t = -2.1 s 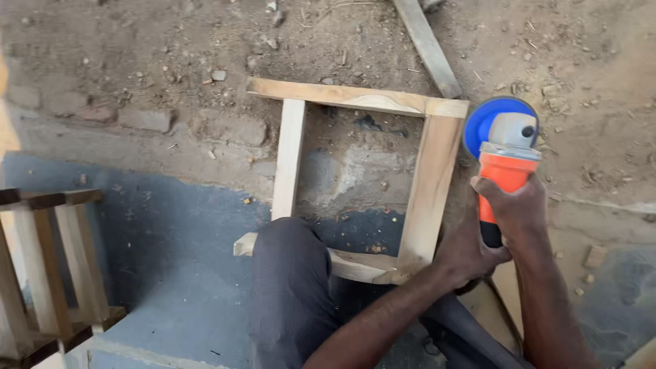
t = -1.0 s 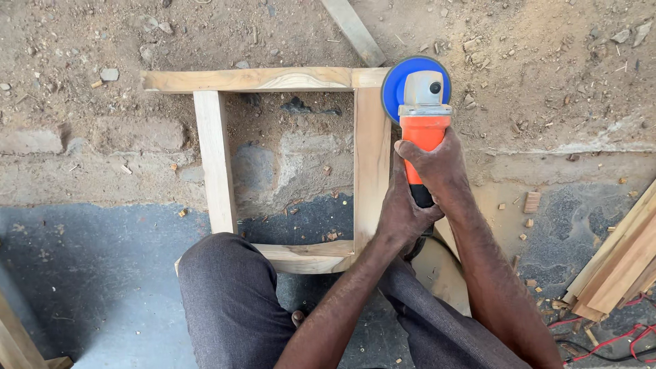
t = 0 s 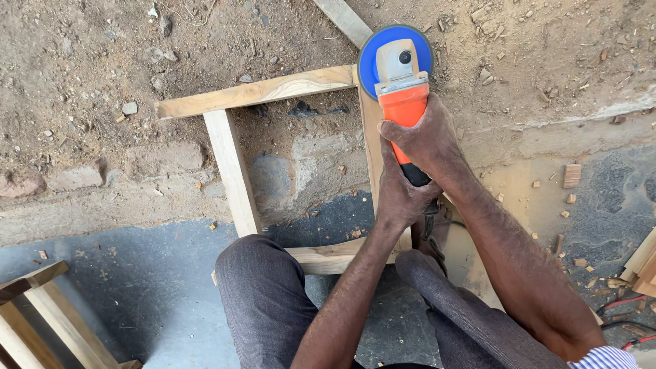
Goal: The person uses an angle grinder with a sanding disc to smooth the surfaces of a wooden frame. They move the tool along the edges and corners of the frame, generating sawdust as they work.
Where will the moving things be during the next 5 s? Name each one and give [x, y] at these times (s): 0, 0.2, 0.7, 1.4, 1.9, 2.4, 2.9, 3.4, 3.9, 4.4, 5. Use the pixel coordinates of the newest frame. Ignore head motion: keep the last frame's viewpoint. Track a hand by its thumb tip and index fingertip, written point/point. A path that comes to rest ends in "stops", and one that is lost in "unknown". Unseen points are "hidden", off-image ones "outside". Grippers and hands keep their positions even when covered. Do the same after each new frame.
orange angle grinder with blue sanding disc: [404, 104] [402, 103] [401, 102] [411, 113] [437, 109] [425, 116] [423, 119] [421, 110] [424, 110] [422, 110] [427, 128]
left hand: [450, 178]/[379, 125] [449, 177]/[377, 125] [446, 177]/[376, 127] [453, 187]/[386, 136] [469, 188]/[407, 129] [463, 194]/[402, 140] [468, 195]/[406, 139] [470, 185]/[402, 132] [475, 185]/[402, 132] [471, 188]/[400, 138] [470, 199]/[399, 147]
right hand: [369, 118]/[402, 88] [366, 116]/[398, 85] [363, 116]/[398, 86] [375, 123]/[409, 94] [400, 117]/[422, 88] [392, 130]/[417, 101] [398, 132]/[416, 106] [395, 126]/[413, 97] [396, 124]/[412, 97] [397, 132]/[412, 107] [394, 141]/[410, 116]

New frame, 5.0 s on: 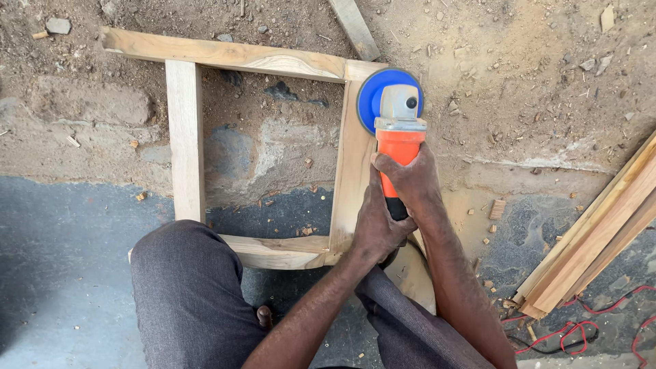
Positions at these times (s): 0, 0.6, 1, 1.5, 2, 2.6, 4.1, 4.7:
orange angle grinder with blue sanding disc: [400, 144] [428, 141] [388, 116] [398, 122] [397, 124] [395, 120] [386, 136] [496, 172]
left hand: [422, 216]/[368, 155] [438, 219]/[391, 153] [409, 195]/[355, 135] [414, 203]/[365, 141] [412, 207]/[366, 141] [407, 203]/[361, 137] [408, 213]/[357, 153] [405, 111]/[381, 60]
right hand: [371, 147]/[387, 128] [399, 150]/[415, 132] [358, 118]/[378, 95] [368, 121]/[390, 104] [375, 124]/[402, 107] [371, 116]/[406, 100] [362, 140]/[389, 119] [471, 173]/[481, 155]

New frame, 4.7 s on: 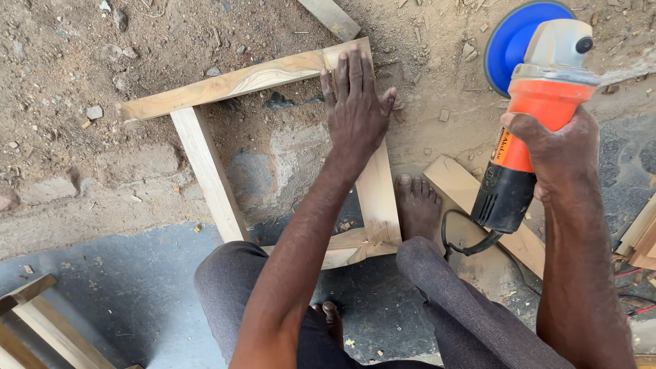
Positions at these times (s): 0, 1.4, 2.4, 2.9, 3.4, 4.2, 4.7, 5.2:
orange angle grinder with blue sanding disc: [543, 108] [401, 49] [141, 128] [154, 125] [153, 130] [163, 135] [159, 133] [188, 128]
left hand: [407, 71]/[363, 23] [379, 207]/[377, 122] [193, 187]/[195, 135] [202, 188]/[208, 135] [202, 194]/[207, 141] [207, 201]/[214, 149] [212, 196]/[214, 151] [228, 199]/[235, 149]
right hand: [508, 119]/[520, 92] [375, 89]/[379, 46] [97, 155]/[113, 126] [111, 153]/[129, 123] [108, 160]/[126, 132] [114, 165]/[142, 133] [103, 167]/[134, 133] [141, 159]/[175, 125]

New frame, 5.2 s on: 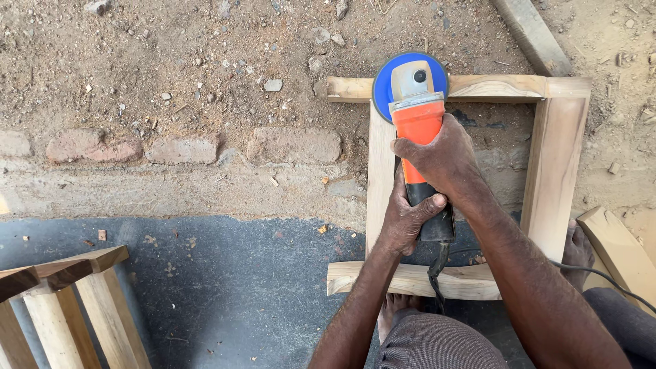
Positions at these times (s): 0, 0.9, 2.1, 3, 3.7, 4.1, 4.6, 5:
orange angle grinder with blue sanding disc: [419, 121] [412, 126] [377, 124] [409, 127] [459, 129] [378, 116] [393, 119] [410, 121]
left hand: [442, 198]/[420, 155] [433, 202]/[414, 161] [407, 200]/[382, 159] [432, 204]/[412, 164] [472, 210]/[449, 165] [412, 192]/[382, 152] [418, 195]/[396, 159] [432, 199]/[413, 159]
right hand: [380, 138]/[408, 115] [373, 136]/[409, 109] [330, 133]/[358, 104] [365, 137]/[402, 107] [415, 137]/[447, 116] [333, 121]/[359, 95] [346, 126]/[383, 101] [364, 128]/[400, 98]

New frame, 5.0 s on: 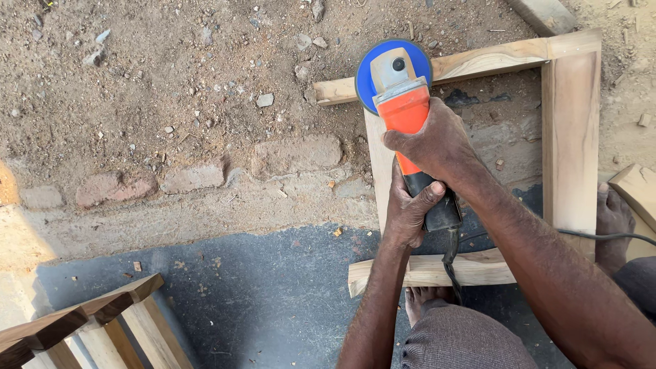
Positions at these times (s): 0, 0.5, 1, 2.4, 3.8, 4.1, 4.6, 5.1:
orange angle grinder with blue sanding disc: [405, 110] [450, 105] [369, 121] [430, 118] [424, 120] [440, 120] [499, 115] [421, 125]
left hand: [442, 185]/[418, 146] [479, 187]/[455, 145] [416, 193]/[384, 152] [464, 197]/[440, 155] [462, 197]/[434, 153] [474, 200]/[445, 157] [521, 204]/[495, 156] [460, 202]/[431, 159]
right hand: [355, 128]/[390, 89] [403, 125]/[436, 98] [324, 142]/[343, 108] [389, 141]/[424, 109] [384, 141]/[420, 106] [403, 142]/[445, 108] [457, 134]/[497, 107] [390, 145]/[425, 110]

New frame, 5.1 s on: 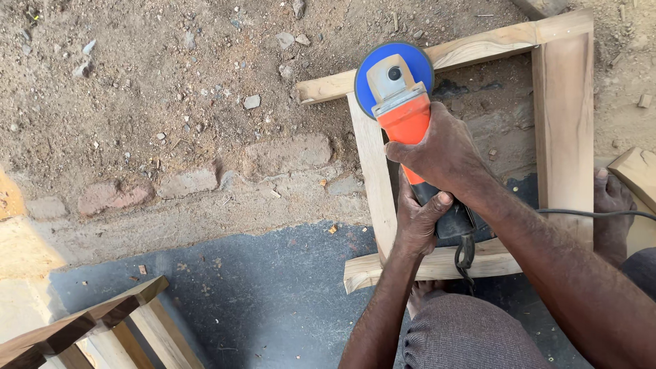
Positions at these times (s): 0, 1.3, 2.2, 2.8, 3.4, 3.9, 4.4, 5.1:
orange angle grinder with blue sanding disc: [406, 119] [411, 109] [477, 108] [467, 107] [439, 108] [468, 112] [432, 114] [510, 112]
left hand: [448, 196]/[421, 151] [448, 188]/[424, 144] [510, 194]/[475, 143] [507, 190]/[470, 136] [484, 188]/[456, 141] [511, 195]/[479, 143] [474, 193]/[447, 149] [553, 197]/[513, 151]
right hand: [373, 143]/[409, 104] [382, 131]/[422, 99] [447, 132]/[474, 107] [443, 133]/[459, 107] [422, 137]/[439, 108] [446, 139]/[465, 111] [412, 141]/[442, 109] [487, 138]/[511, 113]

